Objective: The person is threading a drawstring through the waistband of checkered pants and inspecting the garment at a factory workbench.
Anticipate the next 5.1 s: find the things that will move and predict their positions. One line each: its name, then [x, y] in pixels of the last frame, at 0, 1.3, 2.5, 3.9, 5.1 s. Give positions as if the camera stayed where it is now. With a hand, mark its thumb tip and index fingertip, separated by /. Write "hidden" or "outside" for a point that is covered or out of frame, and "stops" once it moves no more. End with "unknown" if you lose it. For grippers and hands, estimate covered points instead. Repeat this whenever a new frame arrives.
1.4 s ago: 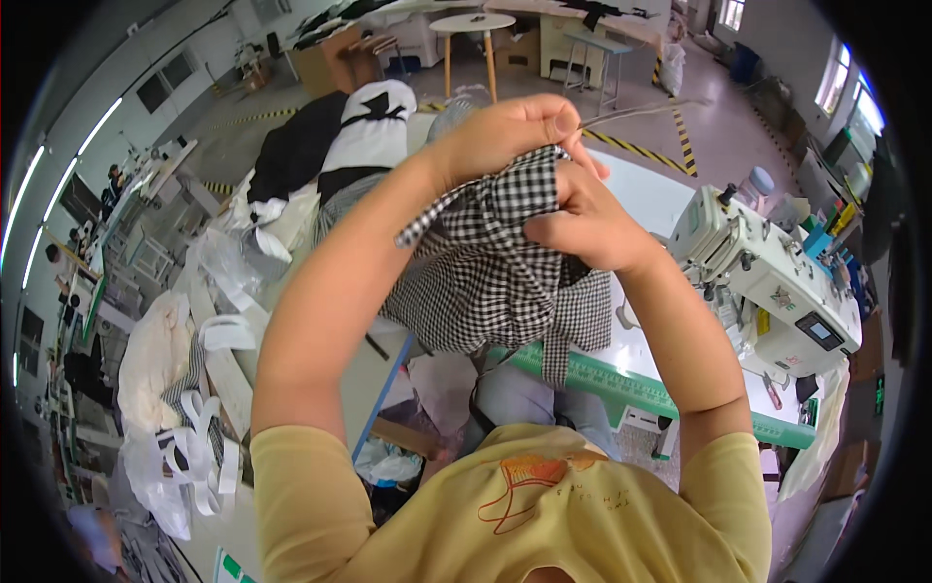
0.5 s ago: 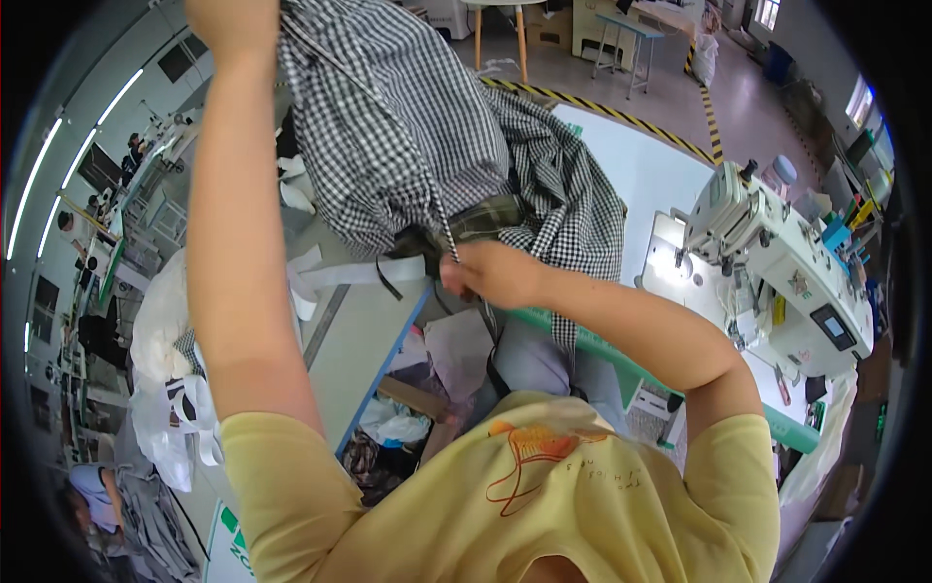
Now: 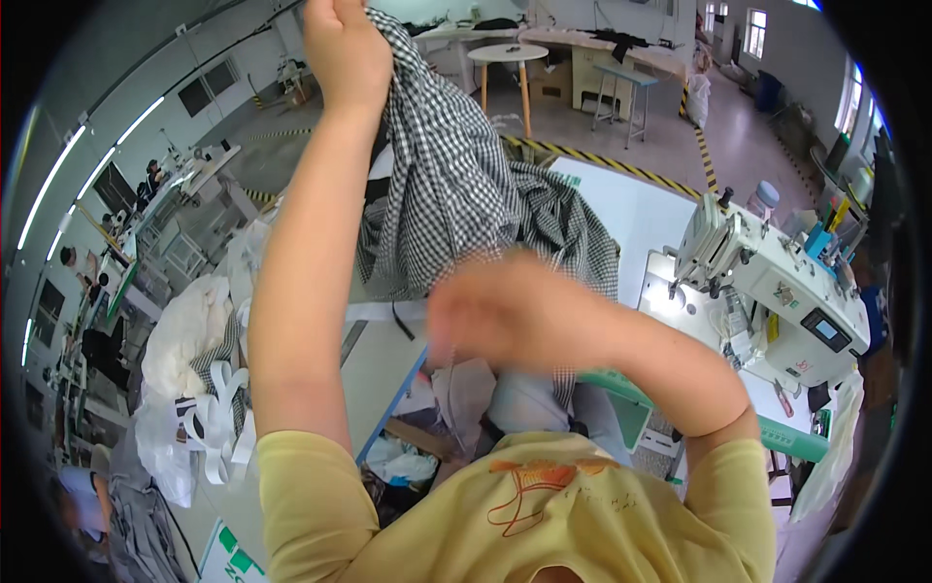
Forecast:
black-and-white checkered pants: [466, 197] [542, 241] stops
thin metal drawstring threader: [450, 382] [524, 254] [547, 272] [558, 266] [546, 271]
left hand: outside [478, 233]/[470, 233] [500, 261]/[485, 268] [522, 271]/[503, 269] [517, 270]/[500, 267]
right hand: [472, 351]/[480, 338] [579, 274]/[582, 270] [601, 268]/[599, 287] [596, 261]/[601, 266] [597, 251]/[614, 280]

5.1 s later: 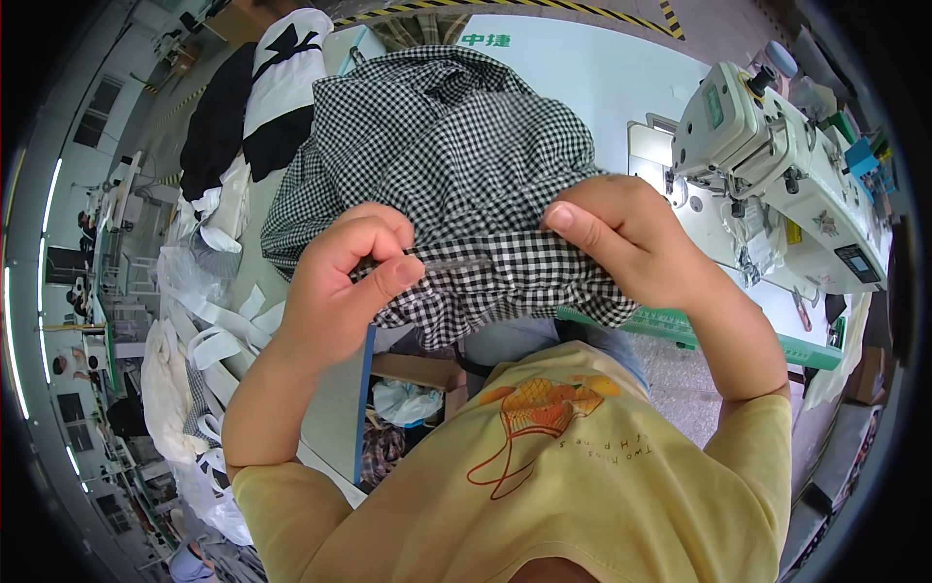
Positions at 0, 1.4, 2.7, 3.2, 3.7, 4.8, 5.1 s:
black-and-white checkered pants: [451, 197] [443, 204] [424, 183] [434, 187] [419, 195] [414, 200] [414, 202]
left hand: [418, 274]/[394, 271] [428, 272]/[409, 278] [425, 255]/[404, 222] [318, 243]/[318, 234] [369, 257]/[360, 245] [351, 252]/[328, 235] [333, 243]/[315, 231]
right hand: [550, 213]/[588, 238] [551, 281]/[564, 264] [485, 187]/[544, 198] [516, 219]/[535, 216] [507, 164]/[522, 210] [517, 217]/[546, 211] [520, 236]/[581, 234]

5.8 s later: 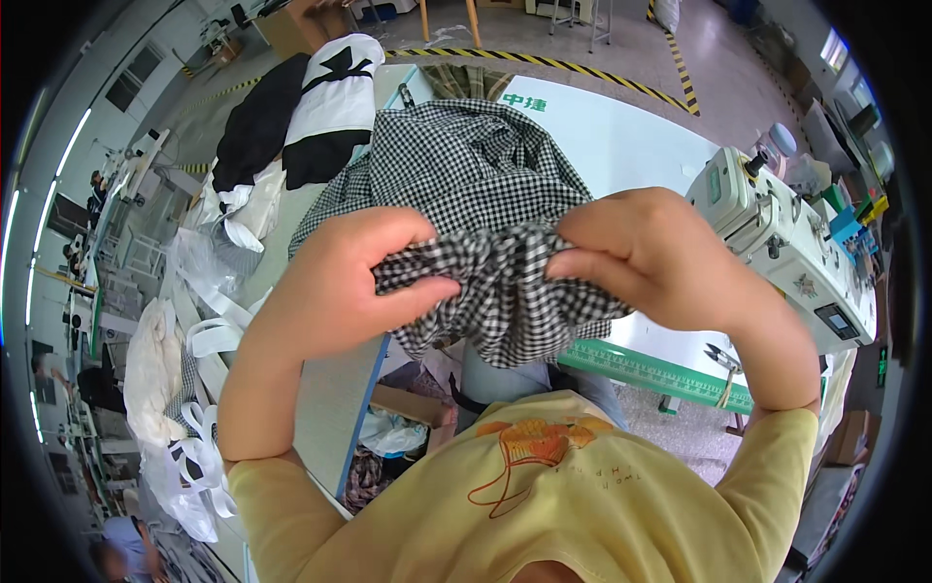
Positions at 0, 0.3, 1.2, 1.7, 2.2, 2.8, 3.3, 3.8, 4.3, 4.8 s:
black-and-white checkered pants: [469, 230] [479, 232] [450, 233] [442, 248] [442, 239] [447, 238] [425, 208] [438, 245] [399, 250] [424, 243]
left hand: [446, 289]/[425, 255] [370, 308]/[353, 255] [431, 253]/[434, 218] [423, 239]/[406, 183] [355, 227]/[342, 215] [318, 304]/[301, 257] [203, 51]/[255, 23] [388, 212]/[379, 198] [364, 182]/[394, 150] [348, 189]/[374, 168]
right hand: [560, 272]/[591, 258] [618, 252]/[655, 238] [505, 174]/[568, 217] [450, 237]/[482, 234] [504, 216]/[568, 218] [589, 230]/[609, 219] [522, 160]/[562, 159] [459, 192]/[476, 196] [460, 267]/[424, 245] [559, 116]/[512, 105]

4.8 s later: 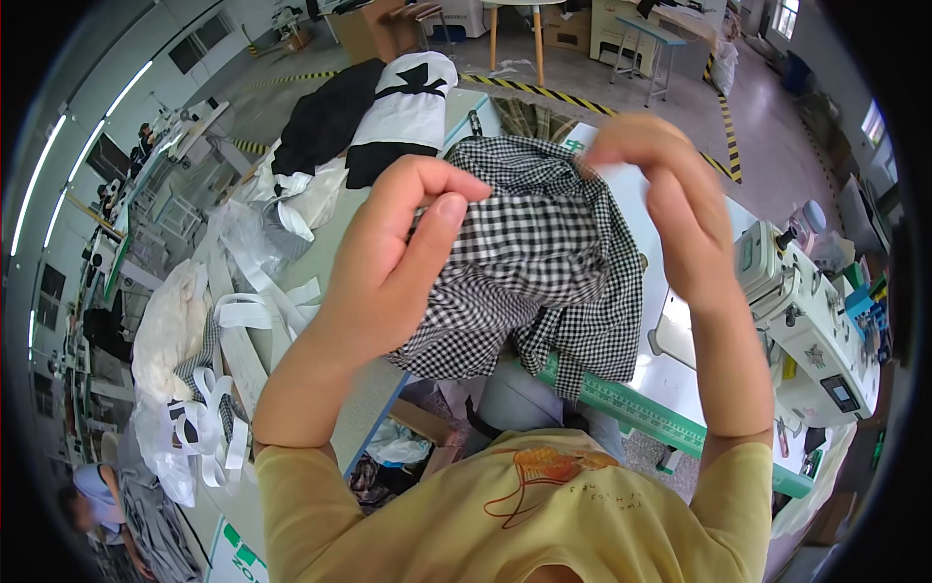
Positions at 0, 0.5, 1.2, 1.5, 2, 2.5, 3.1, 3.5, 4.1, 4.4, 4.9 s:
black-and-white checkered pants: [510, 262] [499, 272] [506, 266] [520, 280] [521, 278] [518, 282] [533, 284] [528, 285] [529, 286] [529, 279] [530, 276]
left hand: [454, 201]/[476, 188] [464, 242]/[443, 189] [385, 198]/[376, 193] [427, 223]/[420, 211] [433, 224]/[434, 203] [435, 236]/[434, 216] [443, 230]/[448, 207] [472, 241]/[452, 203] [464, 271]/[459, 244] [490, 265]/[480, 241] [483, 304]/[476, 251]
right hand: [647, 181]/[604, 161] [477, 227]/[501, 227] [589, 201]/[578, 201] [515, 237]/[551, 265] [530, 229]/[558, 239] [564, 185]/[571, 238] [552, 206]/[568, 245] [550, 225]/[579, 231] [526, 247]/[554, 251] [547, 222]/[565, 247] [591, 273]/[622, 265]

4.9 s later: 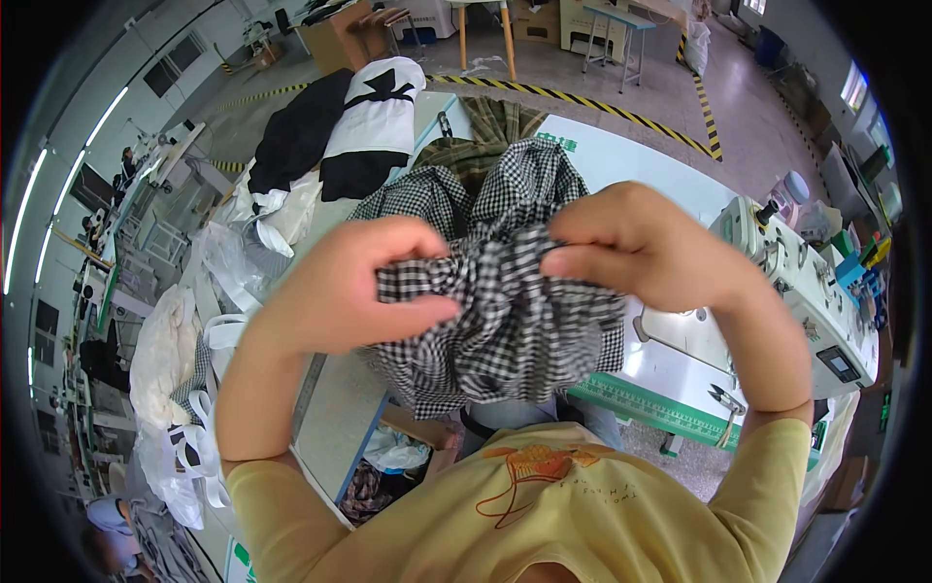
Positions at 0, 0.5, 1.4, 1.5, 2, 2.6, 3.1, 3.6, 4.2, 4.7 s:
black-and-white checkered pants: [492, 277] [478, 223] [489, 270] [488, 271] [480, 272] [485, 283] [485, 282] [485, 283] [480, 284] [473, 257]
left hand: [448, 309]/[438, 257] [161, 144]/[209, 153] [412, 247]/[401, 244] [409, 246]/[395, 244] [452, 284]/[433, 265] [435, 250]/[417, 233] [410, 276]/[403, 258] [483, 292]/[472, 248] [454, 262]/[449, 227] [306, 258]/[282, 212]
right hand: [553, 269]/[587, 257] [733, 158]/[737, 177] [508, 241]/[545, 256] [501, 250]/[532, 259] [513, 206]/[540, 249] [497, 260]/[525, 264] [537, 234]/[552, 259] [508, 231]/[529, 246] [509, 259]/[529, 260] [646, 205]/[653, 210]

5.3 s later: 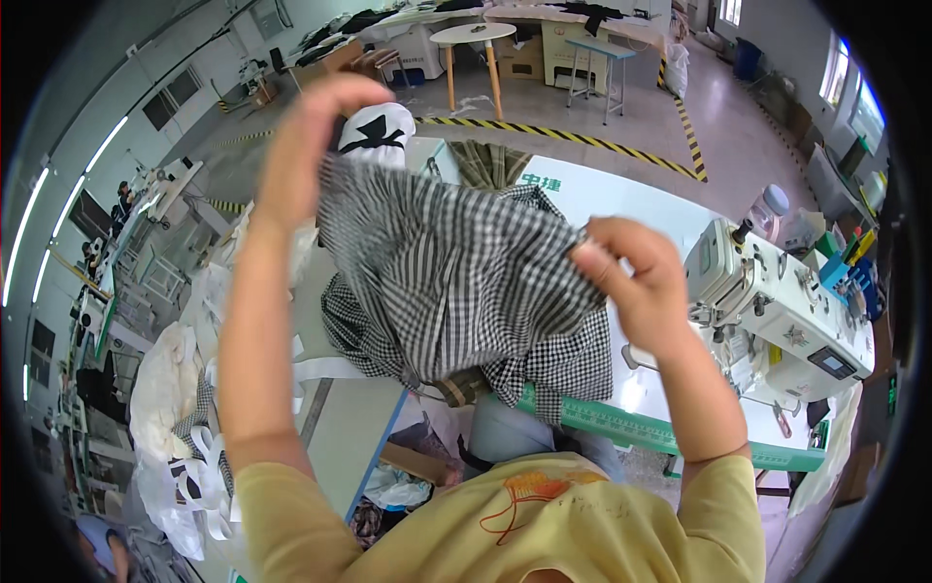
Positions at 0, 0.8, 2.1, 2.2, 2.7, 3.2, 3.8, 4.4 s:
black-and-white checkered pants: [463, 277] [464, 310] [480, 309] [478, 308] stops
thin metal drawstring threader: hidden hidden hidden hidden hidden hidden [564, 270] [544, 275]
left hand: [322, 100]/[378, 99] [406, 288]/[406, 261] [408, 300]/[403, 292] [403, 301]/[407, 292] [415, 298]/[430, 297] [429, 294]/[433, 301] [382, 275]/[374, 266] [500, 311]/[489, 298]
right hand: [575, 256]/[584, 247] [500, 247]/[525, 274] [517, 313]/[511, 311] [526, 328]/[512, 310] [515, 311]/[514, 283] [539, 319]/[536, 301] [616, 273]/[631, 272] [530, 343]/[544, 316]

